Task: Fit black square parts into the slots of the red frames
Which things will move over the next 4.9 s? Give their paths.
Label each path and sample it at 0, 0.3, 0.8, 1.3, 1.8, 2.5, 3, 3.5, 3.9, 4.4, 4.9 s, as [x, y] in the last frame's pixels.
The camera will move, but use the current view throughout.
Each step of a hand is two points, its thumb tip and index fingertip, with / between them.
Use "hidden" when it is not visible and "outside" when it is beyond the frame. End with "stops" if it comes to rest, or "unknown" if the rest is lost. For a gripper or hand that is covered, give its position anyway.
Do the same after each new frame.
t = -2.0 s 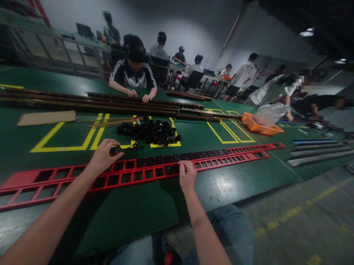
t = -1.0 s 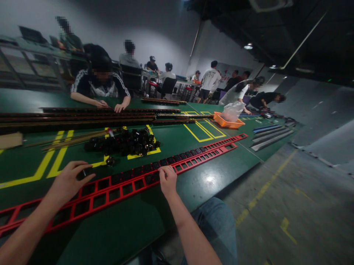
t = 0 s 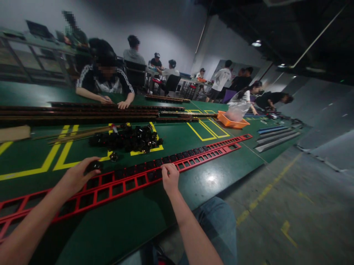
black square part: [95, 166] [95, 166] [93, 173] [95, 179] [97, 178] [98, 178] [98, 177] [99, 176] [106, 175] stops
left hand: [99, 168]/[98, 160] [95, 166]/[100, 160] [100, 174]/[97, 168] [101, 182]/[101, 175] [103, 181]/[105, 174] [104, 181]/[104, 175] [101, 181]/[103, 176] [103, 180]/[104, 175] [113, 179]/[113, 172] [112, 180]/[113, 172] [110, 177]/[113, 170]

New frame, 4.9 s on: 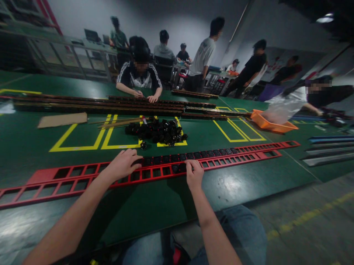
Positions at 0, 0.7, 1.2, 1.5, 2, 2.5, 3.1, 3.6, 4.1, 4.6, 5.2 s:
black square part: hidden hidden hidden hidden [132, 144] [123, 156] [118, 162] [118, 155] [122, 158] [125, 159] [119, 159]
left hand: [141, 164]/[143, 158] [145, 163]/[146, 158] [142, 154]/[145, 151] [137, 145]/[146, 136] [134, 147]/[133, 141] [129, 156]/[126, 155] [119, 154]/[118, 160] [125, 153]/[122, 153] [130, 158]/[128, 154] [129, 157]/[133, 152] [124, 158]/[127, 155]

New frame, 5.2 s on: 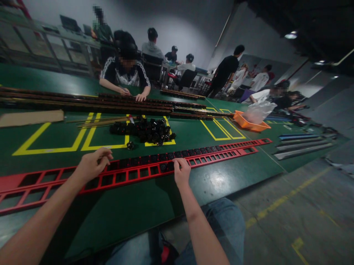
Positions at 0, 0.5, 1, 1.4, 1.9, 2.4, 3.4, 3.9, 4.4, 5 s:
black square part: [103, 160] [106, 161] [108, 165] [108, 163] [114, 164] [113, 164] [110, 165] [109, 165] [111, 165] hidden
left hand: [109, 158]/[111, 156] [111, 161]/[113, 157] [110, 168]/[114, 162] [115, 166]/[116, 159] [118, 168]/[119, 162] [117, 167]/[118, 162] [115, 168]/[115, 162] [114, 167]/[114, 162] [115, 167]/[114, 163] [129, 162]/[128, 157]

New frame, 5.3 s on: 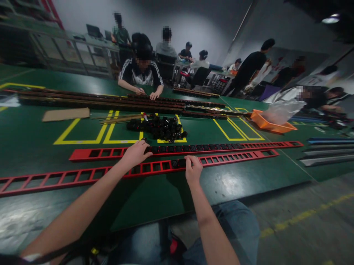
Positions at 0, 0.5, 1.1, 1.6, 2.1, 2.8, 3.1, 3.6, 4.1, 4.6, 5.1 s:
black square part: hidden [133, 127] [129, 143] [132, 146] [134, 144] [132, 144] [132, 144] [135, 150] stops
left hand: [151, 152]/[149, 148] [132, 133]/[133, 124] [131, 146]/[132, 139] [133, 148]/[136, 137] [136, 147]/[138, 140] [135, 146]/[134, 142] [136, 148]/[135, 140] [138, 153]/[140, 147] [137, 153]/[143, 146] [136, 154]/[142, 147] [138, 150]/[141, 147]

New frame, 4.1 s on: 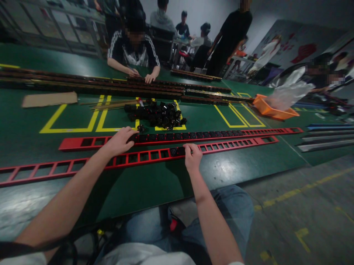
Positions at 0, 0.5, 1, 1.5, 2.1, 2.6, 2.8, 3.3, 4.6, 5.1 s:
left hand: [134, 141]/[140, 133] [133, 142]/[139, 134] [135, 137]/[138, 134] [132, 136]/[138, 135] [134, 135]/[135, 135] [134, 136]/[135, 137] [135, 135]/[135, 136] [137, 135]/[135, 132] [136, 130]/[137, 125] [140, 134]/[138, 127]

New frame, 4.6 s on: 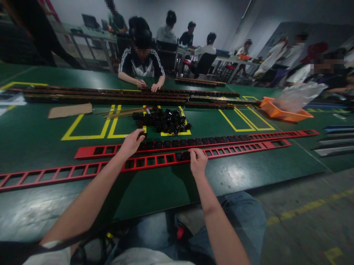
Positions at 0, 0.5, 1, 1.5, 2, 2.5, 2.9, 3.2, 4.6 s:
black square part: hidden hidden [139, 123] [134, 131] [129, 139] [131, 143] [133, 146] stops
left hand: [143, 136]/[144, 131] [147, 140]/[145, 133] [139, 132]/[141, 120] [134, 133]/[136, 130] [135, 141]/[132, 138] [135, 145]/[136, 140] [133, 148]/[137, 144] [134, 150]/[139, 144] [137, 149]/[140, 144]

